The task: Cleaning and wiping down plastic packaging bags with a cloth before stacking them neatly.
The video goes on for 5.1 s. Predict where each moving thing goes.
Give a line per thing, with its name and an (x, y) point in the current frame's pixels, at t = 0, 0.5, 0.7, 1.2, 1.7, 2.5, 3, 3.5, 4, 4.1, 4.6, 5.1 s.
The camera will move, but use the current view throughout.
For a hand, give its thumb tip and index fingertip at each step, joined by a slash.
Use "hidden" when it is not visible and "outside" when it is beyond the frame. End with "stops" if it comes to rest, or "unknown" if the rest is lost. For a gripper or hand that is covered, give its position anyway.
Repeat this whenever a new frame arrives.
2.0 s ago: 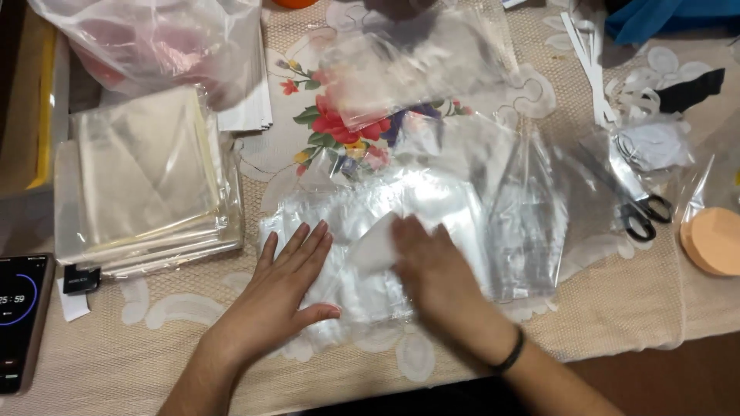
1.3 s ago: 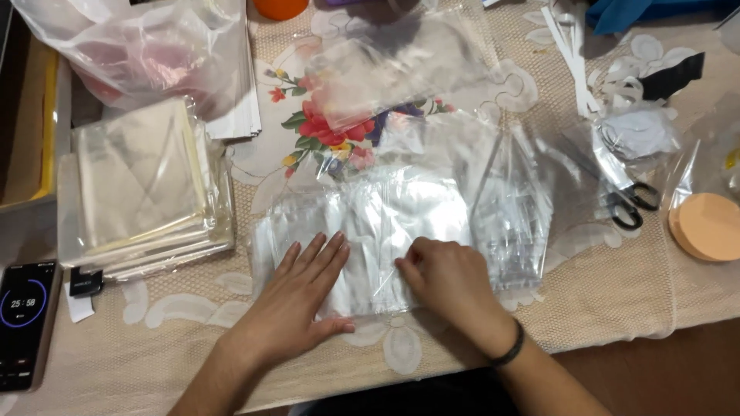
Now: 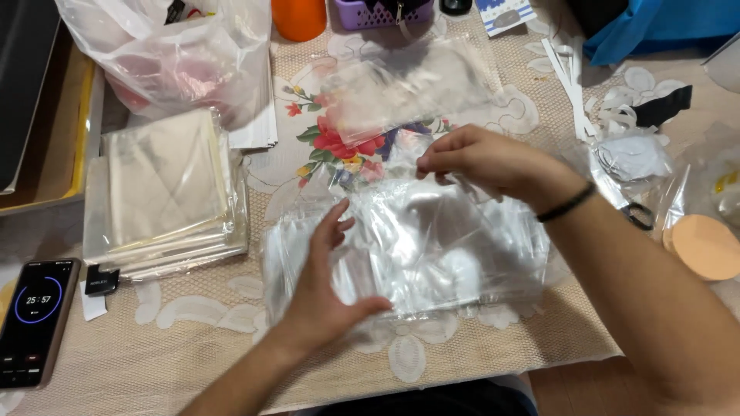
white wiping cloth: hidden hidden hidden hidden hidden (501, 200) (427, 180) (457, 208) (478, 235) (527, 221) (531, 222) (605, 236)
clear plastic bag: (399, 248) (406, 250) (413, 258) (410, 258) (595, 187) (596, 175) stops
clear plastic bag: hidden hidden hidden hidden (381, 251) (381, 247) (392, 251) (395, 247) (396, 249) (392, 250) (364, 274) (402, 318)
left hand: (389, 298)/(338, 208) (364, 254)/(367, 238) (340, 237)/(346, 233) (282, 240)/(311, 217) (317, 272)/(314, 233) (327, 287)/(317, 235) (331, 286)/(322, 235) (330, 284)/(320, 233) (325, 282)/(315, 228) (322, 278)/(314, 222) (327, 242)/(386, 217) (369, 264)/(397, 249)
right hand: (422, 165)/(424, 183) (485, 286)/(484, 240) (509, 276)/(502, 257) (532, 261)/(527, 245) (704, 161)/(685, 197) (460, 226)/(492, 181) (440, 175)/(426, 166) (463, 229)/(441, 205) (508, 264)/(487, 217) (540, 244)/(536, 209) (546, 225)/(539, 203) (615, 250)/(613, 251)

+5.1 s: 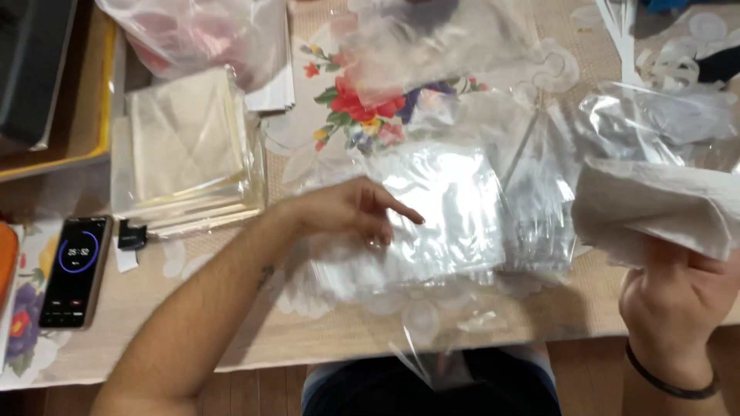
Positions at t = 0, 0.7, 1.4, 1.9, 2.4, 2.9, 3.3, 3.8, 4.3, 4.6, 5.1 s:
white wiping cloth: (653, 208) (440, 361) (589, 242) (653, 218) (665, 189) outside (648, 278) (589, 262) (575, 283) (499, 294) (538, 289)
clear plastic bag: (653, 129) (653, 129) (653, 129) (653, 129) (646, 145) (621, 209) (522, 247) (458, 272) (444, 234) (437, 221) (438, 227)
clear plastic bag: (422, 289) (422, 268) (446, 42) (440, 49) (437, 43) stops
left hand: (389, 232)/(418, 217) (378, 221)/(400, 212) (383, 28)/outside (362, 53)/(360, 31) (502, 94)/(504, 64) (602, 219)/(632, 129) (442, 222)/(428, 224) (371, 278)/(372, 259) (383, 199)/(370, 178) (462, 302)/(471, 284) (421, 316)/(421, 306)
right hand: (664, 223)/(662, 224) (467, 371)/(424, 366) (604, 217)/(583, 221) (626, 222)/(640, 204) (662, 175)/(667, 171) (706, 330)/(667, 295) (659, 280)/(666, 275) (573, 246)/(569, 250) (540, 259)/(549, 244) (488, 280)/(490, 268) (552, 292)/(566, 259)

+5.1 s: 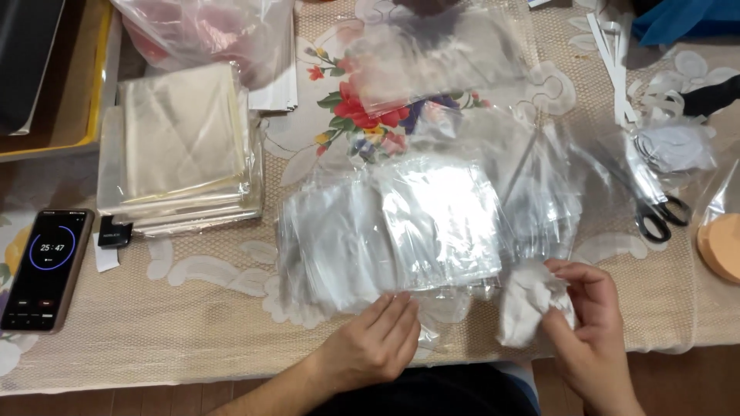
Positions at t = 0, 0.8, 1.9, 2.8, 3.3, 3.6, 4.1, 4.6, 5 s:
white wiping cloth: (532, 303) (472, 115) (421, 231) (388, 270) (545, 106) (484, 164) (400, 245) (381, 388) (346, 350)
clear plastic bag: (437, 237) (433, 217) (430, 222) (428, 222) (427, 224) (415, 244) (413, 279) (416, 278) (406, 262)
left hand: (416, 326)/(416, 316) (400, 323)/(412, 312) (400, 324)/(413, 311) (403, 326)/(417, 312) (405, 304)/(423, 294) (428, 152)/(443, 185) (406, 210)/(405, 220) (437, 203)/(427, 202) (438, 192)/(426, 192)
right hand: (546, 307)/(560, 275) (488, 149)/(455, 117) (436, 269)/(418, 229) (425, 308)/(389, 269) (535, 121)/(531, 82) unknown

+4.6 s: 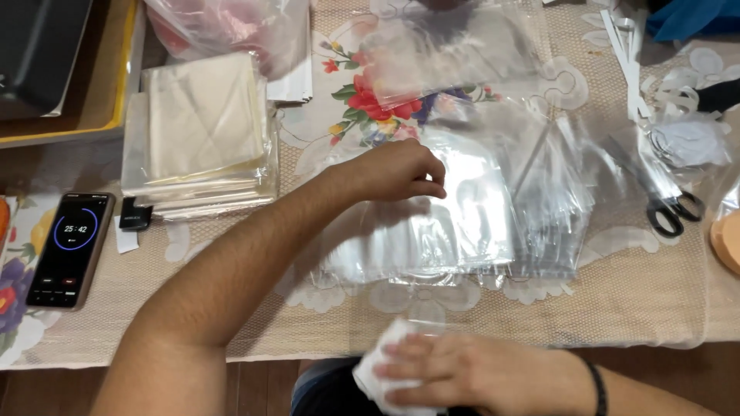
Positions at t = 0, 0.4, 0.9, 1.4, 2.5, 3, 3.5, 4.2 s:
white wiping cloth: (387, 370) (353, 337) (564, 172) (498, 169) (610, 87) (616, 80) (372, 219) (406, 171)
clear plastic bag: (422, 272) (412, 255) (423, 223) (404, 130) (453, 50) (447, 53) stops
left hand: (443, 197)/(433, 196) (444, 185)/(432, 185) (460, 154)/(438, 162) outside/(465, 8) (365, 20)/(361, 28) (431, 139)/(438, 101) (363, 250)/(354, 192) (363, 258)/(352, 197)
right hand: outside/(385, 402) (393, 368)/(346, 362) (570, 197)/(587, 146) (508, 181)/(520, 151) (616, 100)/(642, 77) (621, 100)/(643, 74) (412, 259)/(364, 216) (437, 203)/(388, 165)

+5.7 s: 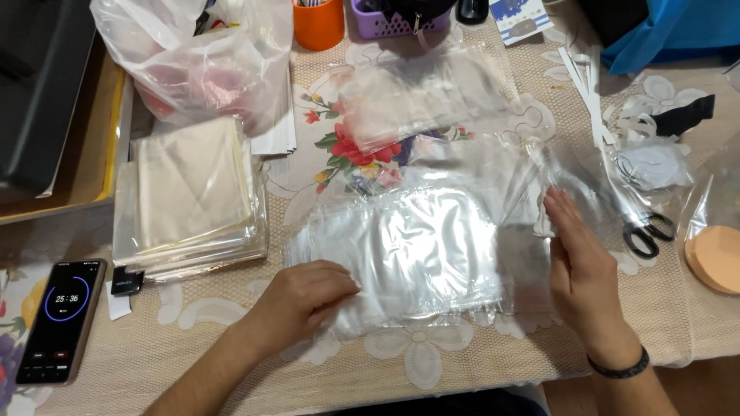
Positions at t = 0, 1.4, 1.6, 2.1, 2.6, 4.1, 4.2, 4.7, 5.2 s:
white wiping cloth: (542, 215) (476, 360) (574, 311) (562, 275) (340, 248) (373, 261) (448, 231) (475, 234) (507, 225)
clear plastic bag: (410, 257) (434, 240) (431, 112) (429, 95) stops
left hand: (353, 299)/(357, 293) (403, 163)/(407, 167) (385, 61)/(385, 70) (377, 82)/(344, 37) (345, 305)/(331, 272) (353, 328)/(361, 291) (354, 326)/(364, 286) (359, 327)/(362, 283) (328, 316)/(360, 282)
right hand: (559, 242)/(548, 198) outside/(471, 378) (620, 343)/(584, 310) (593, 301)/(573, 268) (346, 282)/(320, 246) (406, 297)/(363, 271) (490, 284)/(429, 236) (487, 262)/(473, 229) (529, 251)/(516, 216)

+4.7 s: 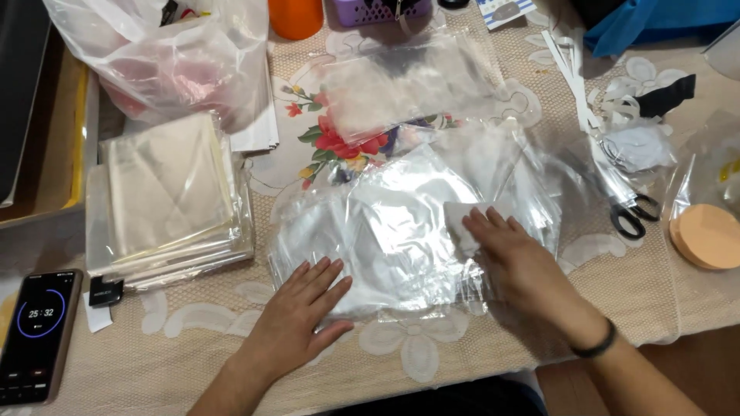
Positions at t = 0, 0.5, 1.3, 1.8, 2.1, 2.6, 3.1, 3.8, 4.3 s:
white wiping cloth: (465, 224) (497, 214) (561, 212) (383, 250) (419, 366) (574, 300) (485, 217) (477, 204) (386, 191)
clear plastic bag: (382, 237) (385, 237) (359, 266) (379, 288) (391, 254) (423, 89) (411, 86) stops
left hand: (352, 325)/(352, 280) (320, 315)/(350, 279) (378, 194)/(381, 199) (391, 216)/(392, 215) (382, 167)/(377, 180) (340, 72)/(344, 70) (363, 166)/(348, 144) (333, 306)/(310, 246) (338, 310)/(317, 249)
right hand: (478, 252)/(462, 219) (519, 239)/(505, 205) (593, 232)/(597, 200) (400, 276)/(363, 268) (462, 388)/(414, 379) (615, 366)/(589, 320) (516, 244)/(489, 208) (487, 243)/(458, 209) (406, 221)/(373, 198)

